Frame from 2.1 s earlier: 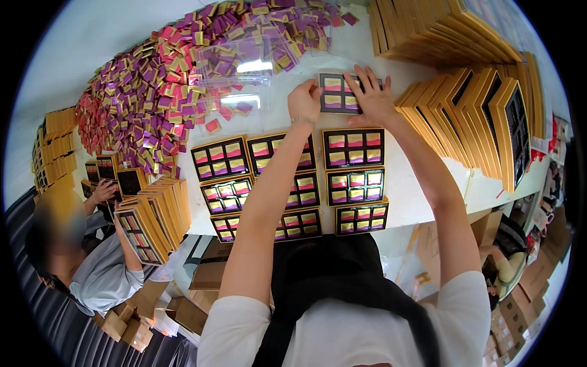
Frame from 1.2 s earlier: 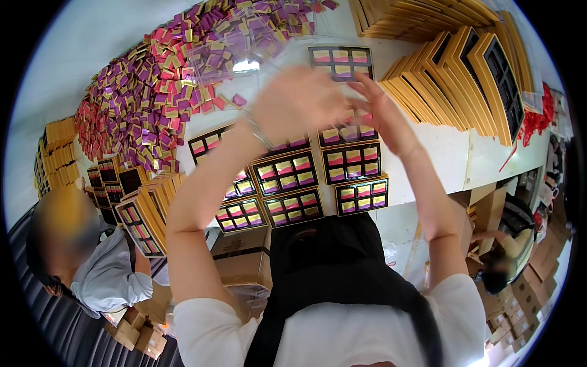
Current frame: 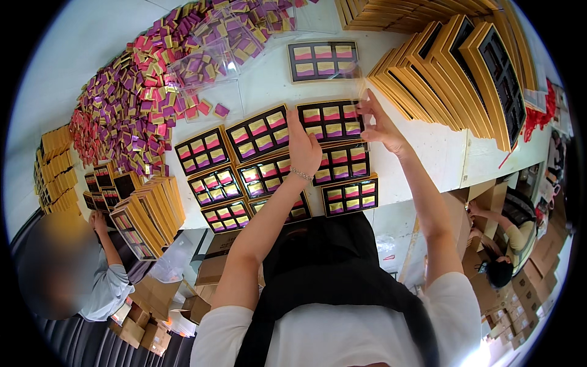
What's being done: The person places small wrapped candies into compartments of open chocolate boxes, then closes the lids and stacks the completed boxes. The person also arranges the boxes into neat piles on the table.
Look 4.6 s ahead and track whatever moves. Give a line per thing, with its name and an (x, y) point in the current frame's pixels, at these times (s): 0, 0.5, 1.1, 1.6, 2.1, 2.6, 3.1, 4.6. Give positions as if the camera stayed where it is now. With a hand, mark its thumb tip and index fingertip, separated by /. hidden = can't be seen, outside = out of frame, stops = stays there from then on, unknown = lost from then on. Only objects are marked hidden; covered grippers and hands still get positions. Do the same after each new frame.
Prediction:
gold six-compartment candy box: (330, 122) (329, 111) (330, 109) (329, 109) (330, 109) (326, 106) (322, 63) (327, 62)
gold six-compartment candy box: (342, 163) (342, 163) (342, 163) (342, 163) (342, 163) (342, 163) (342, 163) (329, 136)
clear plastic lid: (358, 101) (330, 111) (330, 108) (329, 109) (331, 109) (326, 105) (322, 63) (327, 62)
clear plastic lid: hidden hidden hidden hidden hidden hidden (240, 38) (362, 125)
left hand: (309, 135)/(295, 109) (292, 102)/(287, 95) (303, 111)/(293, 93) (305, 104)/(292, 93) (304, 107)/(294, 97) (302, 105)/(292, 90) (261, 45)/(249, 51) (305, 140)/(294, 121)
right hand: (359, 137)/(367, 91) (356, 136)/(337, 89) (351, 132)/(335, 86) (350, 133)/(337, 87) (353, 133)/(337, 87) (352, 124)/(335, 77) (339, 80)/(326, 40) (351, 165)/(371, 114)

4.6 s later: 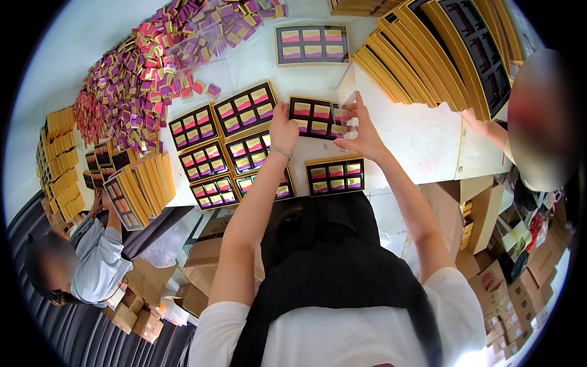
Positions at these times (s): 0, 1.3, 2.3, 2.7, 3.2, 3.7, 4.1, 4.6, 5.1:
gold six-compartment candy box: (317, 118) (302, 45) (308, 40) (308, 40) (308, 40) (308, 40) (308, 40) hidden hidden
gold six-compartment candy box: (335, 177) (335, 177) (335, 177) (334, 178) (330, 178) (328, 179) (326, 179) (309, 37) (315, 40)
clear plastic lid: (345, 103) (301, 44) (308, 40) (308, 40) (308, 40) (308, 40) (308, 40) hidden hidden
clear plastic lid: (197, 48) (197, 52) (342, 165) (334, 180) (330, 177) (328, 179) (326, 179) (309, 36) (315, 36)
left hand: (292, 119)/(283, 102) (228, 71)/(220, 62) (307, 169)/(300, 143) (296, 173)/(292, 164) (308, 182)/(299, 168) (308, 184)/(301, 174) (307, 181)/(300, 171) (291, 43)/(276, 22) (210, 56)/(218, 60)
right hand: (335, 143)/(356, 94) (330, 71)/(316, 22) (362, 211)/(351, 164) (360, 199)/(339, 171) (357, 190)/(332, 169) (353, 181)/(330, 169) (349, 190)/(327, 170) (335, 65)/(321, 27) (265, 86)/(255, 59)

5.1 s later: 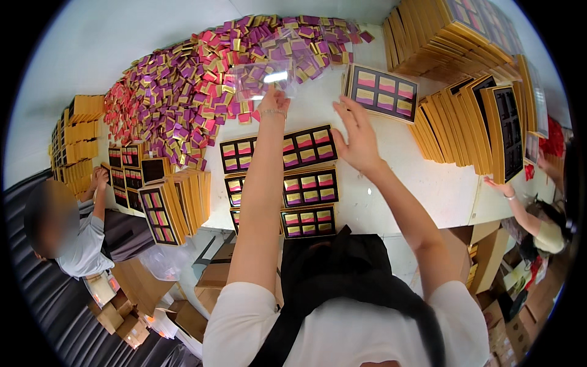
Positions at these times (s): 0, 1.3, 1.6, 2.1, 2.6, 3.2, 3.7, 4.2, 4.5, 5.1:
gold six-compartment candy box: (306, 148) (344, 144) (349, 152) (353, 152) (355, 152) (381, 82) stops
gold six-compartment candy box: (308, 187) (308, 187) (308, 187) (308, 187) (308, 187) (308, 187) (310, 187) (336, 164) (333, 164) (339, 161)
clear plastic lid: (264, 80) (399, 168) (356, 153) (357, 151) (358, 152) (384, 82) stops
clear plastic lid: hidden (398, 172) (408, 175) (408, 175) (408, 175) (396, 176) (387, 176) (348, 160) (334, 164) (339, 161)
left hand: (269, 84)/(276, 90) (313, 144)/(320, 126) (317, 140)/(321, 130) (324, 139)/(323, 132) (331, 148)/(327, 131) (339, 73)/(326, 62) (304, 173)/(307, 167) (323, 129)/(320, 123) (307, 145)/(305, 147) (308, 131)/(298, 125)
right hand: (336, 131)/(335, 105) (389, 195)/(411, 166) (353, 182)/(363, 146) (349, 176)/(351, 140) (347, 174)/(353, 139) (401, 186)/(416, 170) (386, 207)/(399, 179) (372, 201)/(383, 164) (350, 187)/(345, 153) (336, 184)/(344, 148)

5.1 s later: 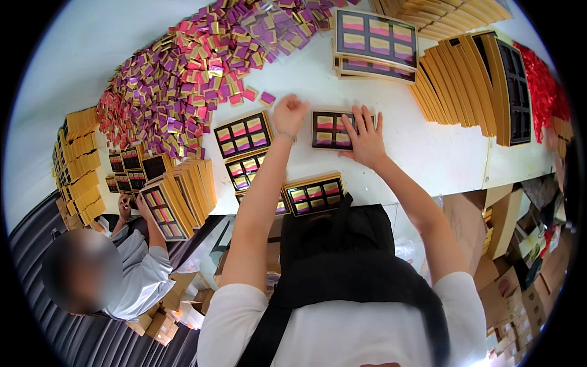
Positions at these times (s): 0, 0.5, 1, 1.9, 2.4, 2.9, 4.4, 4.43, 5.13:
gold six-compartment candy box: (341, 130) (392, 128) (378, 123) stops
gold six-compartment candy box: (315, 195) (315, 195) (315, 194) (338, 173) (338, 175) (361, 160) (404, 136) stops
gold six-compartment candy box: (243, 135) (243, 135) (243, 135) (243, 135) (243, 135) (243, 135) (243, 135) (243, 135) (296, 121)
clear plastic lid: (341, 130) (392, 128) (390, 129) (390, 129) (390, 129) (390, 129) hidden hidden hidden
clear plastic lid: (275, 32) (265, 35) (335, 148) (335, 180) (336, 180) (361, 163) (404, 136) stops
clear plastic lid: hidden hidden hidden hidden hidden hidden (300, 135) (303, 131) (296, 121)
left hand: (304, 103)/(293, 98) (275, 50)/(268, 56) (339, 196)/(336, 184) (304, 184)/(301, 175) (311, 182)/(305, 173) (320, 165)/(308, 151) (243, 131)/(232, 128) (233, 132)/(225, 130) (258, 108)/(266, 105)
right hand: (341, 154)/(344, 116) (376, 148)/(392, 115) (323, 194)/(338, 138) (344, 196)/(324, 166) (339, 196)/(327, 166) (367, 178)/(364, 143) (297, 186)/(304, 125) (298, 183)/(307, 122) (314, 149)/(299, 106)

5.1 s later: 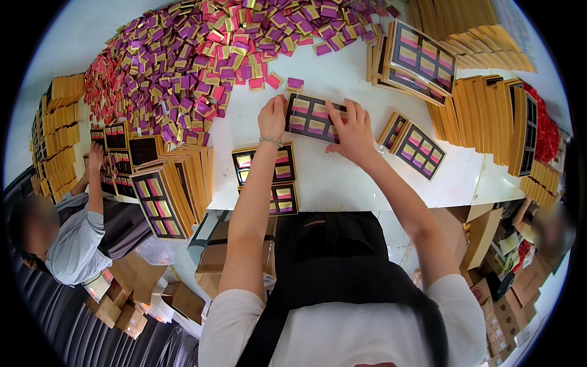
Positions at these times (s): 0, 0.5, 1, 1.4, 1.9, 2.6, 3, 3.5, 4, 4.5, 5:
gold six-compartment candy box: (316, 118) (318, 119) (328, 138) (328, 136) (326, 133) stops
gold six-compartment candy box: (276, 200) (276, 200) (276, 200) (276, 200) (276, 200) (276, 200) (297, 196) (305, 194) (328, 191) (367, 183) (367, 183)
clear plastic lid: (316, 118) (318, 119) (328, 138) (328, 136) (326, 133) stops
clear plastic lid: hidden hidden hidden (363, 6) (286, 15) (276, 198) (297, 197) (305, 194) (328, 190) (367, 183) (367, 183)
clear plastic lid: hidden hidden hidden hidden hidden hidden hidden hidden hidden (261, 70) (268, 177)
left hand: (276, 97)/(282, 96) (285, 106)/(283, 99) (372, 31)/(373, 15) (353, 42)/(373, 38) (311, 45)/(320, 37) (254, 200)/(251, 197) (259, 191)/(263, 181) (276, 191)/(270, 182) (303, 188)/(299, 182) (246, 173)/(224, 165) (251, 189)/(244, 175)
right hand: (329, 150)/(326, 104) (320, 146)/(317, 103) (317, 159)/(329, 124) (316, 158)/(328, 125) (316, 153)/(329, 119) (326, 213)/(320, 177) (315, 211)/(293, 186) (319, 206)/(295, 182) (316, 174)/(315, 154) (287, 90)/(291, 85) (298, 197)/(273, 158)

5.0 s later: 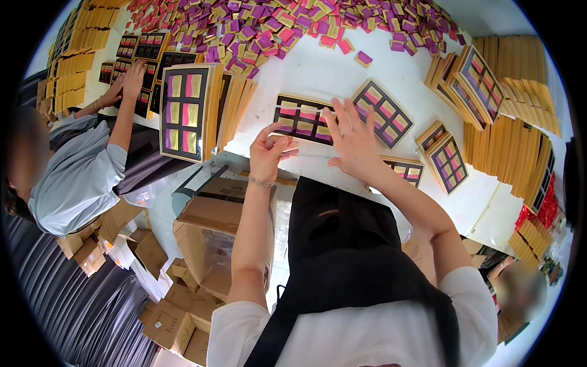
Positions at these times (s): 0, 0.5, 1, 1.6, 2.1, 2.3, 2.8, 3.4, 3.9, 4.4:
gold six-compartment candy box: (382, 113) (382, 113) (382, 113) (389, 104) (399, 164) hidden hidden hidden hidden hidden
gold six-compartment candy box: (305, 119) (307, 121) (306, 121) (372, 117) (388, 179) (387, 179) (446, 156) (436, 164) (494, 78) (463, 63)
clear plastic lid: (310, 133) (308, 122) (306, 122) (367, 116) (383, 177) (382, 176) (442, 153) (432, 161) (492, 77) (463, 63)
left hand: (286, 138)/(281, 124) (274, 114)/(272, 108) (275, 114)/(272, 107) (365, 113)/(356, 114) (385, 187)/(386, 186) (385, 189)/(385, 186) (446, 174)/(429, 159) (432, 177)/(438, 153) (511, 100)/(472, 79) (416, 61)/(394, 60)
right hand: (331, 164)/(328, 112) (323, 144)/(318, 103) (319, 142)/(316, 103) (385, 119)/(400, 89) (403, 184)/(402, 157) (395, 188)/(399, 163) (479, 150)/(459, 145) (488, 152)/(461, 140) (519, 66)/(501, 61) unknown

